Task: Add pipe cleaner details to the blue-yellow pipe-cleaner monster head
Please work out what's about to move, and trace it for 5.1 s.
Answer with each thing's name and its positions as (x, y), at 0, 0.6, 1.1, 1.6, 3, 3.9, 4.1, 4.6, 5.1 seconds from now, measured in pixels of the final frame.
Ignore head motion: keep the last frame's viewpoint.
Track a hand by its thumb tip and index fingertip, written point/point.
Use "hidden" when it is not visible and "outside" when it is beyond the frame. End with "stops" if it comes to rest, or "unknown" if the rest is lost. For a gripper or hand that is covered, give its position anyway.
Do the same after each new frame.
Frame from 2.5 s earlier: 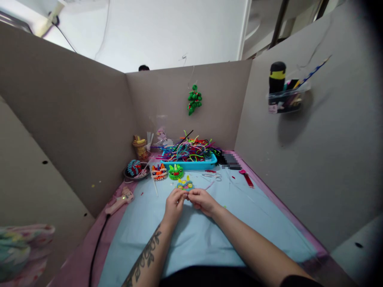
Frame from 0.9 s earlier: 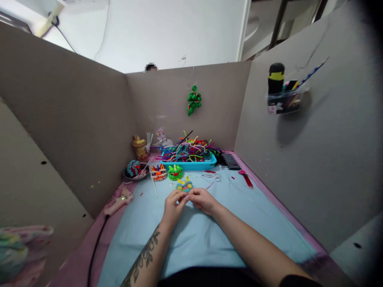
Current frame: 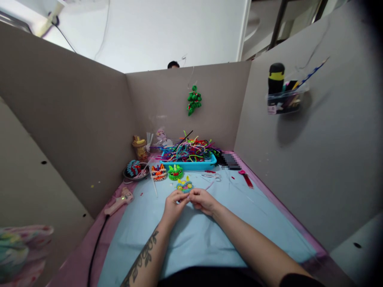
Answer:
pink pipe cleaner: (189, 196) (191, 191) (199, 188) (203, 189) (206, 187) (202, 180) (189, 189) (188, 191) (187, 192)
small purple pom-pom: hidden (177, 193) (175, 201) (175, 201) (175, 201) hidden hidden hidden hidden
left hand: (190, 198)/(191, 196) (180, 194)/(180, 191) (176, 202)/(178, 200) (160, 190)/(161, 191) (137, 172)/(137, 172) (192, 191)/(193, 189) (188, 186)/(190, 188) (184, 193)/(187, 191) (184, 194)/(186, 197)
right hand: (189, 197)/(192, 198) (191, 190)/(191, 194) (197, 185)/(197, 187) (212, 173)/(211, 175) (217, 170)/(215, 172) (205, 179)/(203, 181) (191, 191)/(190, 193) (193, 190)/(191, 189) (190, 193)/(187, 193)

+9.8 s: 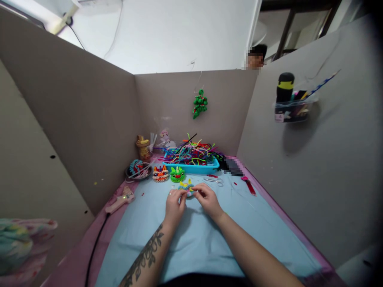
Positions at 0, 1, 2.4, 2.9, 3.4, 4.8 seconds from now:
pink pipe cleaner: (190, 195) (192, 194) (192, 210) (191, 199) stops
right hand: (194, 193)/(191, 191) (194, 193)/(193, 194) (194, 195)/(190, 196) (192, 197)/(192, 200) stops

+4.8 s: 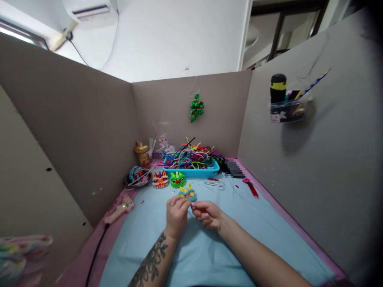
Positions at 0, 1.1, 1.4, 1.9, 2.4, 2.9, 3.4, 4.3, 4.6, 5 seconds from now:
pink pipe cleaner: (191, 205) (188, 202) (191, 204) (192, 195) (192, 200) (189, 199) (189, 203) (192, 208) stops
left hand: (188, 204)/(192, 204) (185, 203)/(189, 202) (188, 204)/(192, 204) (187, 201)/(189, 198) (191, 205)/(194, 206) (187, 202)/(190, 203) (192, 204)/(193, 208) (196, 211)/(197, 216) (197, 214)/(197, 219) (195, 207)/(193, 215)
right hand: (192, 206)/(194, 209) (190, 200)/(191, 206) (193, 206)/(193, 207) (194, 198)/(198, 201) (193, 197)/(196, 202) (193, 197)/(190, 195) (191, 203)/(190, 203) (192, 207)/(192, 209) (193, 210)/(190, 209) (193, 206)/(193, 207)

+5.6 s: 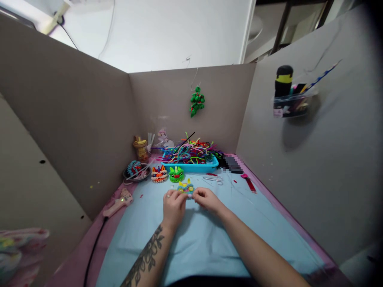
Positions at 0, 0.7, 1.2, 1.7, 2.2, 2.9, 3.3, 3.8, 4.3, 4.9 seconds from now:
left hand: (185, 197)/(188, 197) (188, 198)/(190, 195) (189, 197)/(191, 198) (187, 197)/(188, 197) (188, 197)/(190, 198) (186, 199)/(188, 200) (188, 198)/(190, 199) (189, 197)/(186, 199) (164, 187)/(169, 186) (188, 199)/(189, 199)
right hand: (192, 194)/(194, 200) (192, 195)/(190, 197) (191, 193)/(189, 194) (192, 193)/(192, 194) (190, 194)/(193, 198) (192, 197)/(186, 194) (192, 195)/(186, 195) (189, 196)/(189, 197) (198, 187)/(197, 187) (191, 197)/(192, 196)

